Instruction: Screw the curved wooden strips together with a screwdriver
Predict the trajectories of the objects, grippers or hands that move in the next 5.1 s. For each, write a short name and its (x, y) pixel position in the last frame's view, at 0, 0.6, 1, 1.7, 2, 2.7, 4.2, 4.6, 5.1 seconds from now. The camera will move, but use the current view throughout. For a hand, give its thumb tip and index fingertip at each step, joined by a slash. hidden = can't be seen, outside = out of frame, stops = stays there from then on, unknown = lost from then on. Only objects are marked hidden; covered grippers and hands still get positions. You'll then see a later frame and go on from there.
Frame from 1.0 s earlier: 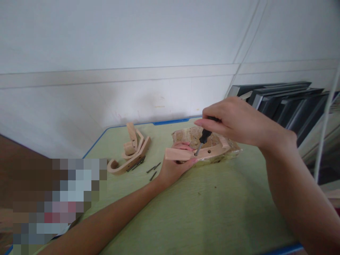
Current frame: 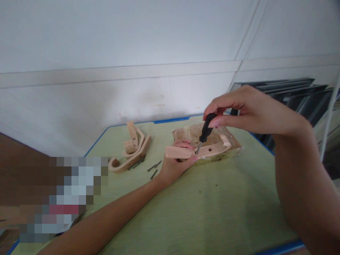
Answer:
right hand: (212, 125)/(206, 124) (209, 124)/(205, 123) (207, 122)/(203, 120) (212, 123)/(204, 120) (209, 123)/(207, 120) (203, 122)/(227, 123) (209, 128)/(208, 124) (201, 120)/(218, 123) (201, 118)/(226, 124)

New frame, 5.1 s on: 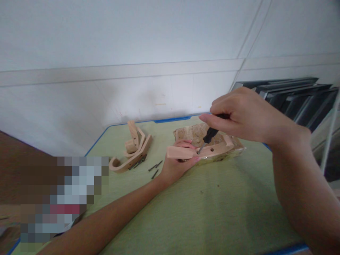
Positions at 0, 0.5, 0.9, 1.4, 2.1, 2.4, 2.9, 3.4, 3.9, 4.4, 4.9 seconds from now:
right hand: (204, 117)/(229, 124) (218, 126)/(202, 123) (223, 124)/(208, 124) (214, 129)/(214, 126) (211, 121)/(234, 122) (209, 121)/(240, 121) (211, 126)/(208, 122) (220, 122)/(205, 120) (219, 124)/(210, 123) (213, 125)/(215, 124) (208, 121)/(227, 122)

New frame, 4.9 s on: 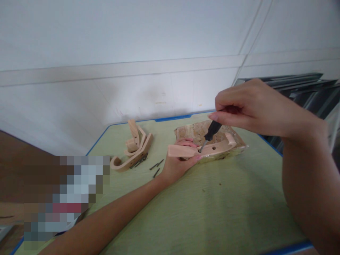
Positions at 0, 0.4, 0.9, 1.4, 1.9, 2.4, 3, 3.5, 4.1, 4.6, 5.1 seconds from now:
right hand: (211, 118)/(230, 120) (211, 113)/(238, 118) (222, 118)/(206, 117) (223, 117)/(207, 118) (219, 120)/(209, 119) (215, 123)/(214, 122) (211, 118)/(238, 119) (209, 122)/(221, 122) (226, 120)/(209, 118) (222, 118)/(207, 117) (222, 120)/(210, 119)

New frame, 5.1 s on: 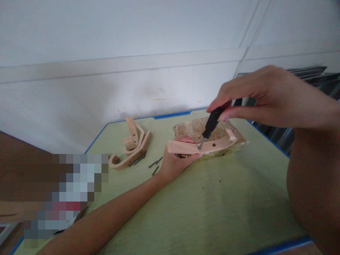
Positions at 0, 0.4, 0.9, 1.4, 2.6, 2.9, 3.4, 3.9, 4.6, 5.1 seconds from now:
right hand: (223, 115)/(210, 113) (219, 118)/(215, 119) (214, 115)/(220, 118) (211, 113)/(240, 122) (227, 115)/(209, 117) (226, 118)/(210, 120) (218, 116)/(217, 116) (214, 116)/(236, 120) (210, 118)/(237, 126) (230, 119)/(208, 119)

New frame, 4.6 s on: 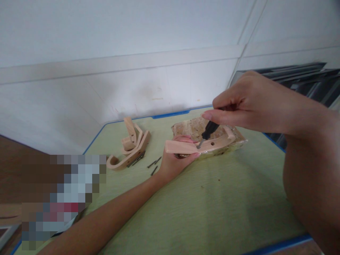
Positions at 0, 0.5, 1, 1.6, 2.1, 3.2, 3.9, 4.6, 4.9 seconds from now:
right hand: (206, 117)/(234, 125) (227, 118)/(204, 118) (219, 126)/(205, 126) (212, 122)/(219, 123) (206, 123)/(235, 123) (228, 116)/(207, 116) (223, 125)/(212, 126) (206, 116)/(220, 118) (204, 116)/(232, 116)

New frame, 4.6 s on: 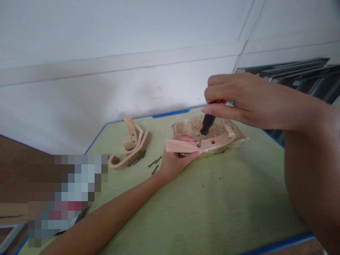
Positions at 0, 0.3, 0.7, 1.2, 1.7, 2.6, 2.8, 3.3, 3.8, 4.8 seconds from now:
right hand: (205, 114)/(221, 117) (203, 115)/(233, 114) (200, 114)/(226, 120) (218, 120)/(201, 120) (216, 119)/(202, 120) (206, 115)/(221, 115) (204, 114)/(227, 116) (204, 108)/(231, 116) (223, 119)/(201, 121) (215, 118)/(215, 122)

